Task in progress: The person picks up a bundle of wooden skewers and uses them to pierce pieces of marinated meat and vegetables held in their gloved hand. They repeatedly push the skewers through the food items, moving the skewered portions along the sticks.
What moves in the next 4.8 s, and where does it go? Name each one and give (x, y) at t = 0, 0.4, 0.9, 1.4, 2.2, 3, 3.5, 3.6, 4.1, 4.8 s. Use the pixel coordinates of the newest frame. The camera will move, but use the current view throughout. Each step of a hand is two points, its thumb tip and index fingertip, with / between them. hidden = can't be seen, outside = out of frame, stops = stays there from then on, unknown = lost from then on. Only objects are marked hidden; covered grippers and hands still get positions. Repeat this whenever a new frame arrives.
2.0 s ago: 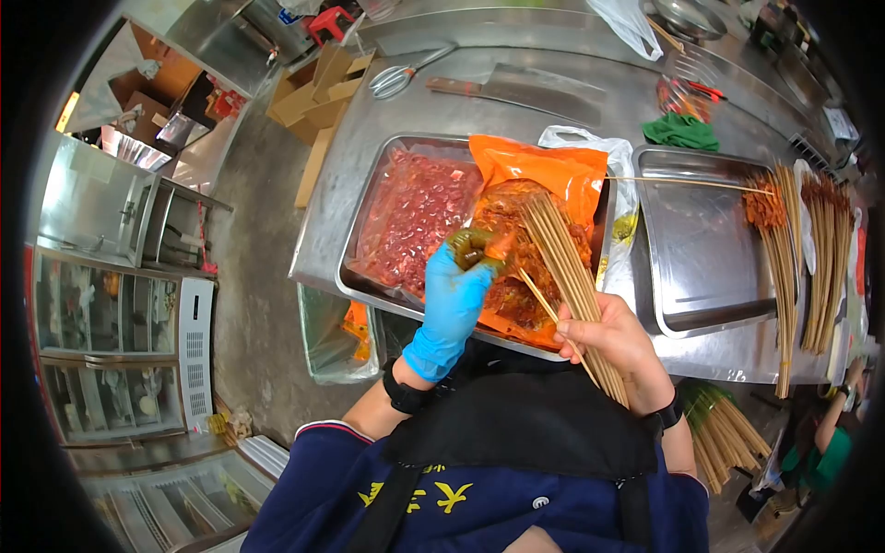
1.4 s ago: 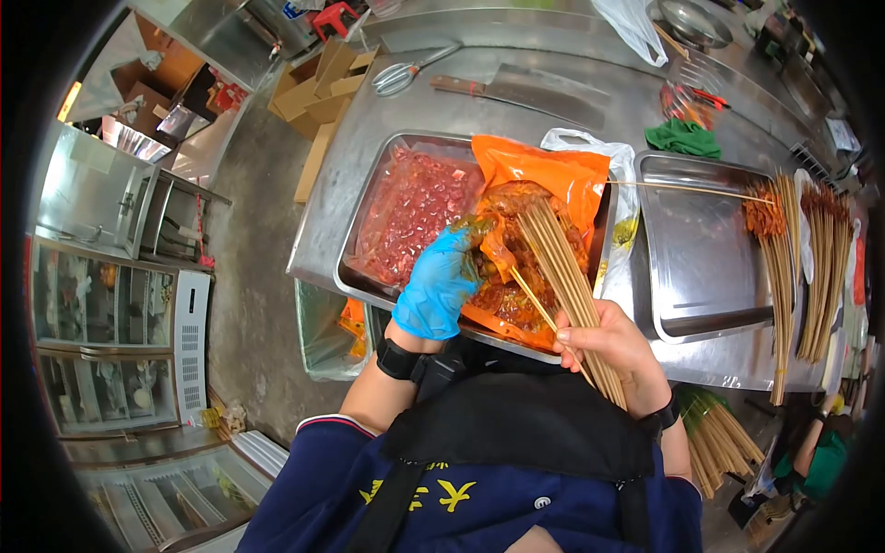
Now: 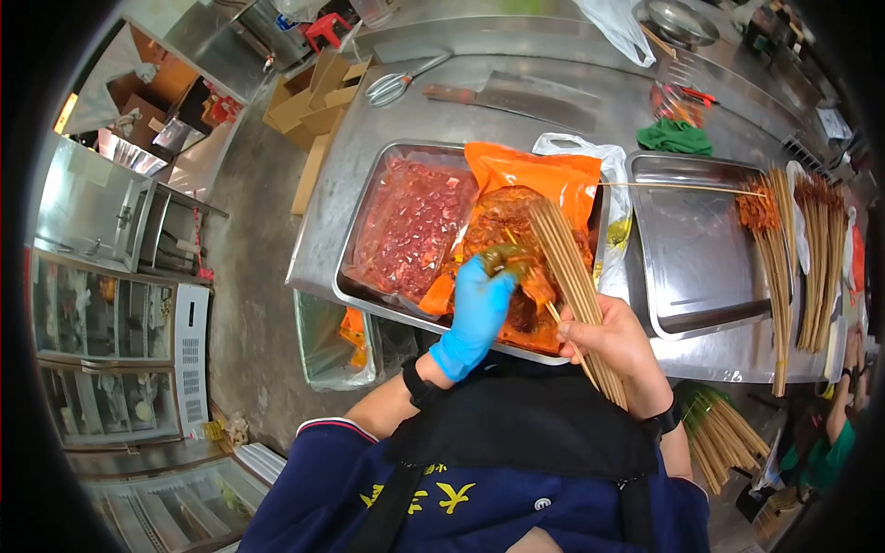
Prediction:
left hand: (518, 276)/(526, 258) (529, 254)/(531, 231) (521, 256)/(533, 247) (524, 264)/(539, 252) (519, 259)/(527, 252) (493, 315)/(481, 301) (468, 256)/(478, 242) (476, 250)/(482, 237) (466, 296)/(455, 289) (462, 237)/(471, 225)
right hand: (564, 327)/(565, 320) (583, 327)/(574, 315) (578, 313)/(563, 308) (575, 317)/(569, 312) (565, 328)/(570, 319) unknown

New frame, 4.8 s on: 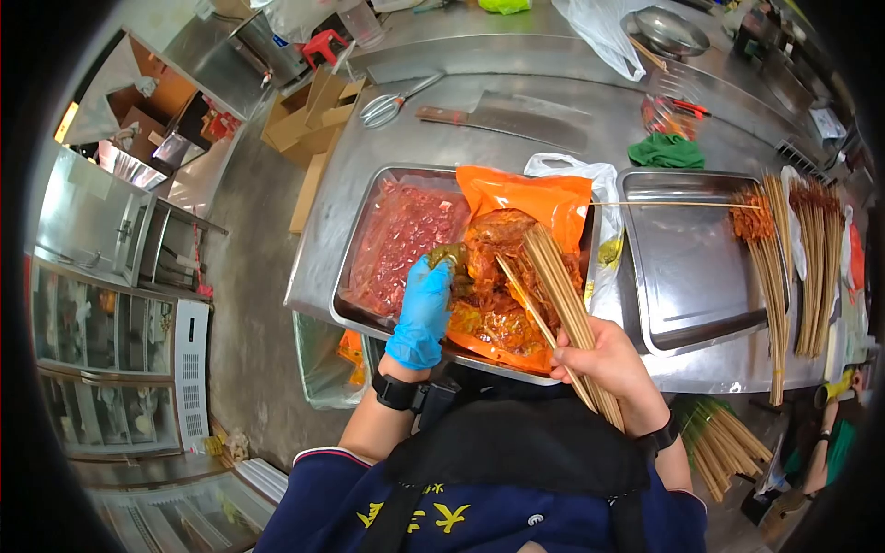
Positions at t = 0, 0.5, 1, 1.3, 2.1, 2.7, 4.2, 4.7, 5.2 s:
orange marinated meat piece: (462, 263) (463, 253) (459, 256) (465, 267) (465, 269) (470, 270) (457, 256) (447, 252) (454, 258)
left hand: (453, 263)/(461, 250) (459, 256)/(465, 241) (448, 259)/(454, 241) (461, 268)/(469, 251) (451, 265)/(467, 251) (464, 281)/(474, 258) (452, 256)/(467, 242) (451, 260)/(463, 243) (460, 265)/(470, 244)
right hand: (558, 354)/(562, 345) (556, 356)/(558, 348) (555, 357)/(558, 349) (554, 357)/(557, 350) (554, 359)/(556, 349) (554, 356)/(557, 349) (545, 364)/(547, 356) stops

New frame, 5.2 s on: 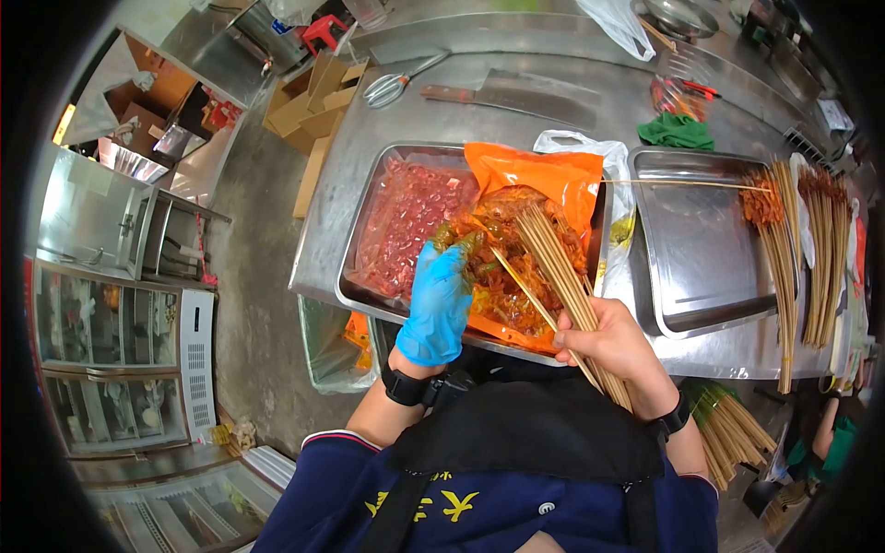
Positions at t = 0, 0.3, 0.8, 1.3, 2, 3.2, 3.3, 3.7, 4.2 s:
orange marinated meat piece: (465, 234) (498, 254) (497, 250) (501, 255) (539, 289) (533, 282) (532, 281) (547, 280) hidden
left hand: (471, 241)/(481, 219) (499, 260)/(503, 237) (487, 256)/(495, 233) (484, 236)/(504, 227) (524, 287)/(532, 269) (515, 269)/(523, 256) (513, 266)/(522, 250) (540, 263)/(534, 250) (517, 265)/(530, 249)
right hand: (559, 338)/(564, 329) (559, 337)/(564, 328) (560, 339)/(564, 329) (562, 338)/(566, 327) (564, 333)/(568, 322) (560, 331)/(565, 323) (560, 330)/(565, 323) (571, 333)/(563, 327) (565, 321)/(549, 321)

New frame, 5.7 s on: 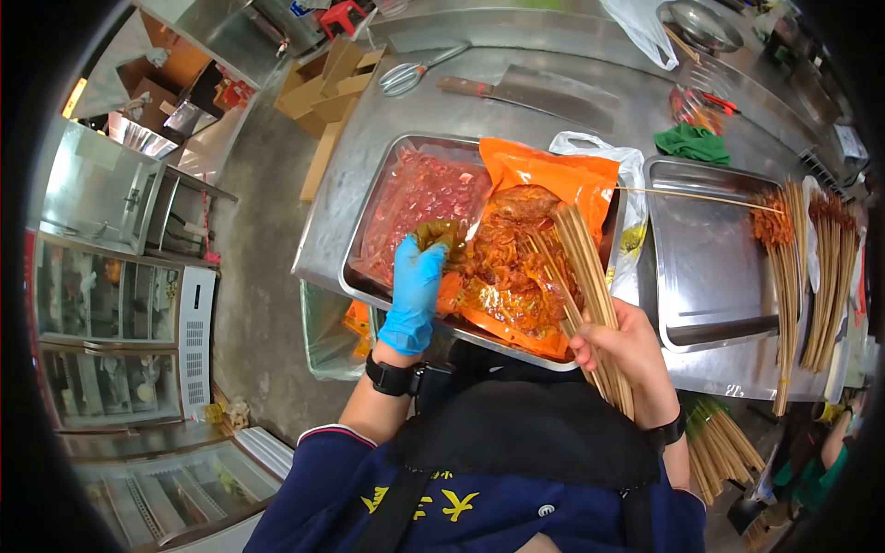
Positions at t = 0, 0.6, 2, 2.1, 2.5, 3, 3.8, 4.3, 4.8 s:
bundle of wooden skewers: (595, 307) (595, 306) (578, 313) (577, 314) (581, 312) stops
orange marinated meat piece: hidden hidden (479, 217) (479, 214) (479, 218) (493, 226) (467, 215) (492, 223) (535, 263)
left hand: (453, 241)/(460, 232) (508, 258)/(490, 247) (480, 234)/(493, 215) (472, 230)/(489, 214) (475, 234)/(489, 214) (494, 251)/(497, 222) (466, 232)/(479, 212) (491, 248)/(495, 219) (524, 272)/(527, 245)
right hand: (586, 326)/(582, 321) (588, 325)/(587, 322) (566, 341)/(564, 331) (567, 340)/(565, 330) (570, 337)/(567, 331) (574, 335)/(570, 328) stops

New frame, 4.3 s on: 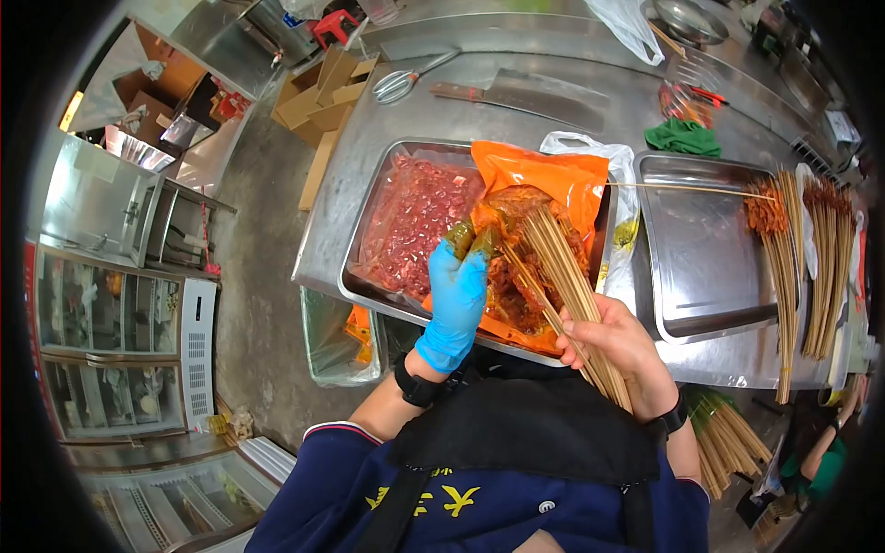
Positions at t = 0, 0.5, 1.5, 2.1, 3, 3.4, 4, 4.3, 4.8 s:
orange marinated meat piece: (484, 221) (527, 259) (507, 251) (511, 250) (536, 281) (538, 280) (542, 287) hidden hidden
left hand: (484, 246)/(487, 218) (517, 268)/(519, 242) (487, 236)/(506, 226) (486, 242)/(495, 224) (516, 272)/(518, 251) (516, 279)/(517, 254) (536, 276)/(542, 256) (507, 257)/(509, 245) (513, 269)/(529, 263)

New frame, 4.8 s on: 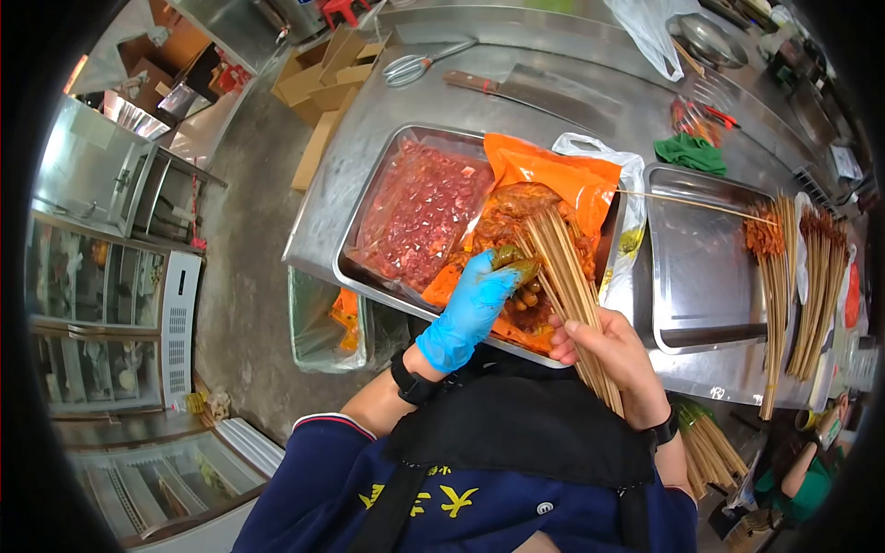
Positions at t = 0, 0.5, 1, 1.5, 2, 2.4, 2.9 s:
bundle of wooden skewers: (577, 307) (573, 311) (583, 308) (589, 306) stops
left hand: (524, 267)/(539, 262) (519, 273)/(530, 266) (451, 260)/(460, 251) (483, 251)/(477, 236) (481, 251)/(474, 245) (468, 228)/(475, 222) (481, 269)/(478, 254)
right hand: (569, 324)/(555, 323) (563, 332)/(560, 321) (572, 332)/(570, 319) (584, 330)/(578, 317) (589, 330)/(582, 315) (586, 334)/(576, 318) (585, 334)/(578, 321)

